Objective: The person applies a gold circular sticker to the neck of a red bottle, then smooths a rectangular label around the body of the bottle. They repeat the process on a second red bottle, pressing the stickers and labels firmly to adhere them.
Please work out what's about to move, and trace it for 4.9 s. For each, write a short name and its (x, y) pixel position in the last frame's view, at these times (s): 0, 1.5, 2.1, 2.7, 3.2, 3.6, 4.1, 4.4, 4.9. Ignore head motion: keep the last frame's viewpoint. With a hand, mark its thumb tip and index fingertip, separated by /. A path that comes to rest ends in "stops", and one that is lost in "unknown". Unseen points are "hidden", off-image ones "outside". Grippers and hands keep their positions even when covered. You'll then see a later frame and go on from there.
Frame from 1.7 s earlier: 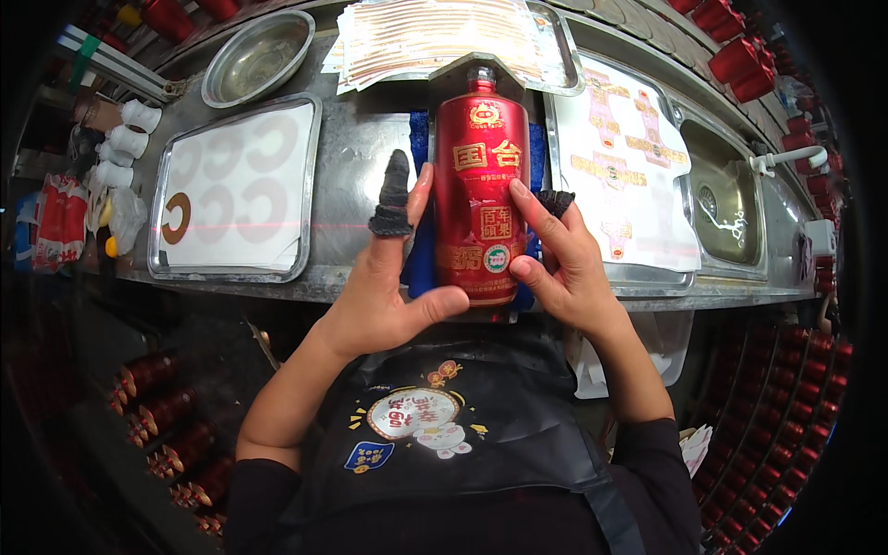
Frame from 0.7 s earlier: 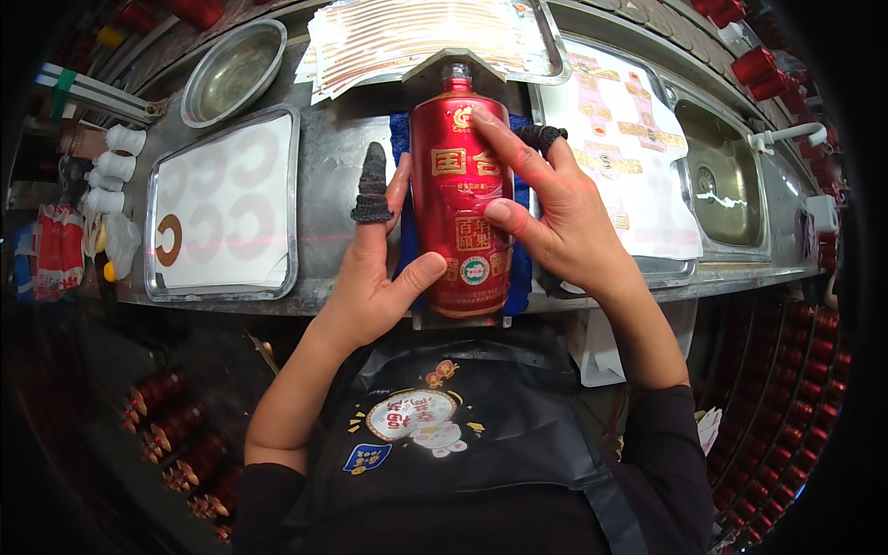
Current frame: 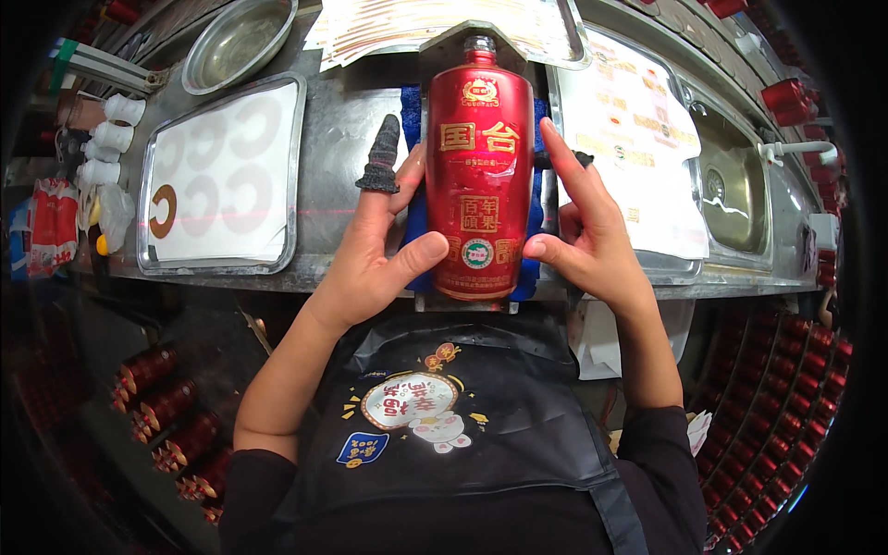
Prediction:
left hand: (453, 255)/(417, 145) (469, 272)/(453, 159) (471, 273)/(461, 163) (460, 257)/(445, 146) (466, 257)/(454, 147) (464, 256)/(454, 150) (467, 257)/(458, 153) unknown
right hand: (510, 264)/(538, 129) (488, 249)/(487, 142) (491, 240)/(498, 129) (504, 227)/(509, 128) (504, 259)/(507, 159) (513, 250)/(506, 158) (506, 266)/(511, 149) (503, 272)/(509, 150) (500, 247)/(498, 141)

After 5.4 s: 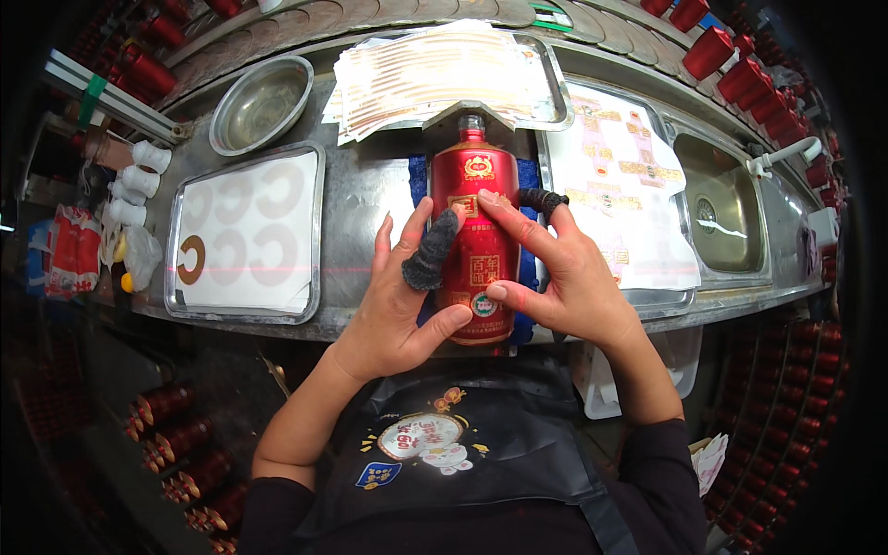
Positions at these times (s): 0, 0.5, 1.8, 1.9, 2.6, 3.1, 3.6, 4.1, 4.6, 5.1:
left hand: (470, 315)/(461, 223) (470, 327)/(439, 216) unknown
right hand: (494, 298)/(489, 200) (620, 182)/(589, 185) (501, 302)/(496, 213) (500, 301)/(495, 212) (512, 276)/(507, 195) (505, 300)/(501, 203) (500, 311)/(500, 206) (503, 312)/(507, 204) (505, 307)/(496, 215) (505, 303)/(500, 206)

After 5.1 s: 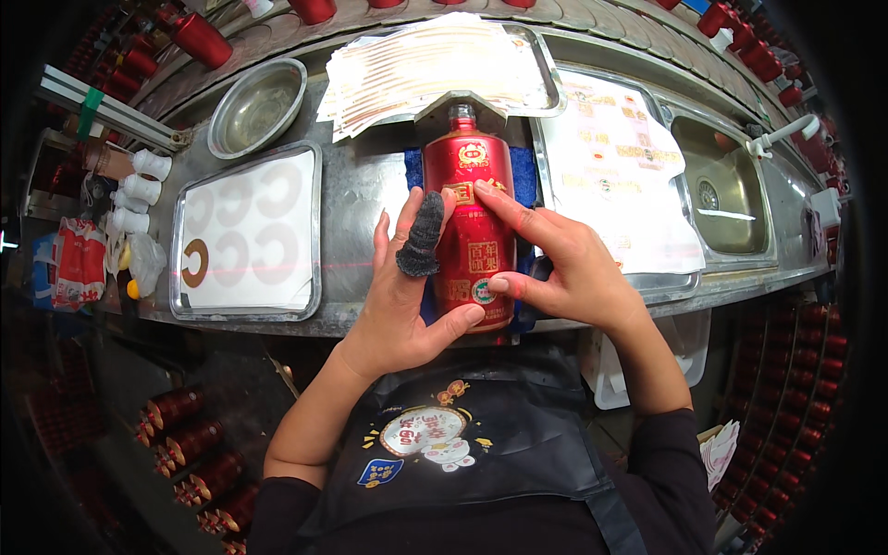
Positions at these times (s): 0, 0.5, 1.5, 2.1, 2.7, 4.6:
dark blue squeegee: hidden hidden (519, 275) (488, 114) (545, 163) (511, 148)
left hand: (479, 316)/(447, 202) (480, 316)/(443, 199) (488, 324)/(424, 204) (489, 319)/(420, 199) (482, 295)/(419, 191) (490, 332)/(419, 205)
right hand: (503, 291)/(493, 194) (495, 285)/(491, 178) (523, 270)/(526, 237) (479, 124)/(468, 88) (527, 162)/(538, 132) (495, 188)/(498, 169)

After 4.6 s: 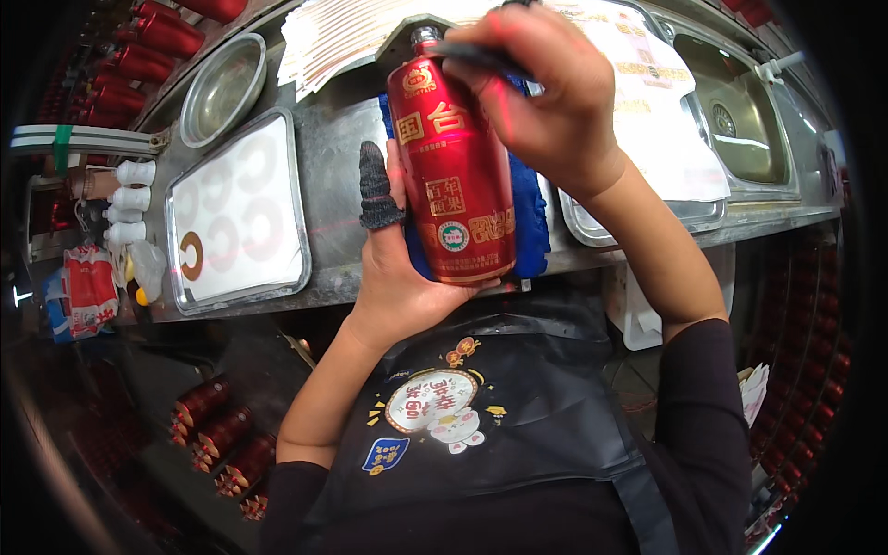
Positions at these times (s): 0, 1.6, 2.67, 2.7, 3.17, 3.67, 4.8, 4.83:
dark blue squeegee: (479, 60) (555, 233) (508, 277) (544, 263) (486, 265) (504, 152) (510, 95) (492, 142)
left hand: (498, 281)/(396, 148) (494, 268)/(408, 164) (481, 246)/(442, 158) (482, 246)/(441, 159) (492, 251)/(437, 163) (504, 253)/(439, 154) (477, 272)/(413, 167) (480, 271)/(415, 166)
right hand: (470, 110)/(465, 84) (529, 218)/(553, 202) (497, 270)/(486, 253) (501, 259)/(495, 240) (500, 275)/(462, 263) (506, 145)/(496, 133) (494, 152)/(494, 129) (492, 175)/(486, 157)

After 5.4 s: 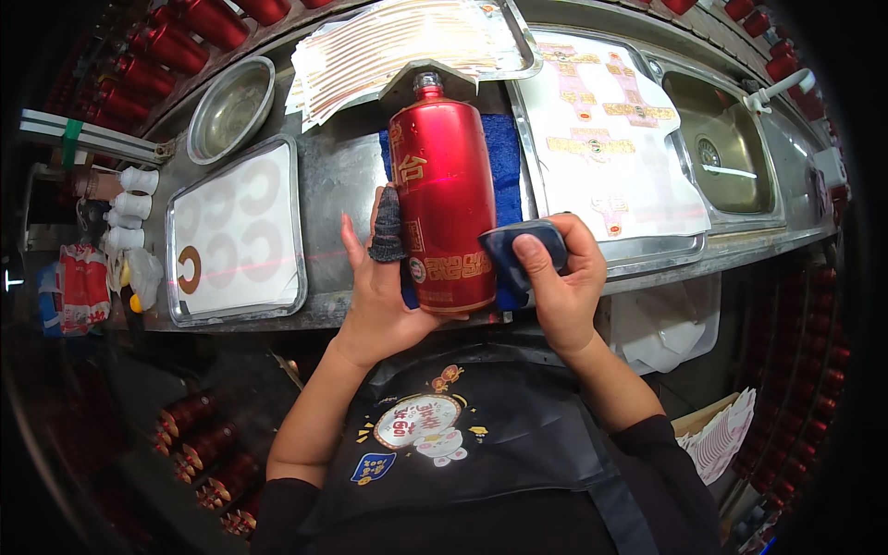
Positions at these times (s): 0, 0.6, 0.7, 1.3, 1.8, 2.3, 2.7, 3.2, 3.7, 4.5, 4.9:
red bottle with gold label: (444, 201) (440, 200) (438, 199) (479, 165) (276, 441) outside outside hidden hidden hidden hidden
plain red bottle: hidden hidden hidden hidden hidden hidden hidden (241, 3) (241, 3) (211, 37) (219, 132)
dark blue squeegee: (524, 250) (543, 221) (504, 252) hidden hidden hidden hidden hidden hidden hidden hidden
left hand: (466, 310)/(421, 203) (450, 306)/(384, 188) (411, 259)/(358, 166) (442, 74)/(427, 67) (245, 445)/(236, 438) outside outside (201, 453)/(196, 455) (204, 46)/(162, 64) (174, 28)/(170, 39) (150, 120)/(178, 106)
right hand: (515, 264)/(526, 253) (510, 231)/(527, 222) (505, 228)/(521, 216) (448, 281)/(463, 183) (386, 323)/(295, 288) (312, 306)/(248, 282) (325, 278)/(270, 263) (373, 291)/(332, 239) (530, 185)/(528, 138) (504, 161)/(503, 121) (447, 179)/(443, 135)

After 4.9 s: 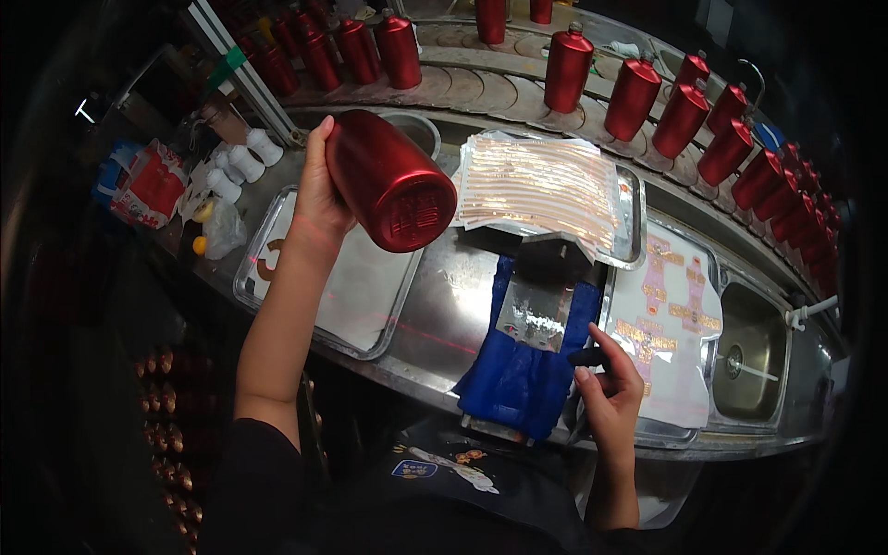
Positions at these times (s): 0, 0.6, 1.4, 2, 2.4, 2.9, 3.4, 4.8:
plain red bottle: (388, 180) (484, 297) (471, 297) (471, 297) (471, 297) (471, 297) (471, 297) (483, 271)
gold C-shaped sticker: (269, 259) (269, 259) (266, 259) (308, 235) (304, 227) (298, 223) (366, 325) (474, 259)
left hand: (326, 115)/(362, 122) (451, 341)/(464, 236) (310, 252)/(289, 244) (292, 237)/(273, 229) (290, 219)/(274, 213) (291, 220)/(278, 220) (339, 318)/(315, 270) (459, 271)/(445, 217)
right hand: (575, 372)/(591, 327) (453, 347)/(475, 258) (529, 351)/(554, 282) (530, 345)/(551, 287) (543, 344)/(562, 292) (455, 389)/(453, 351) (379, 330)/(377, 319) (502, 257)/(545, 187)

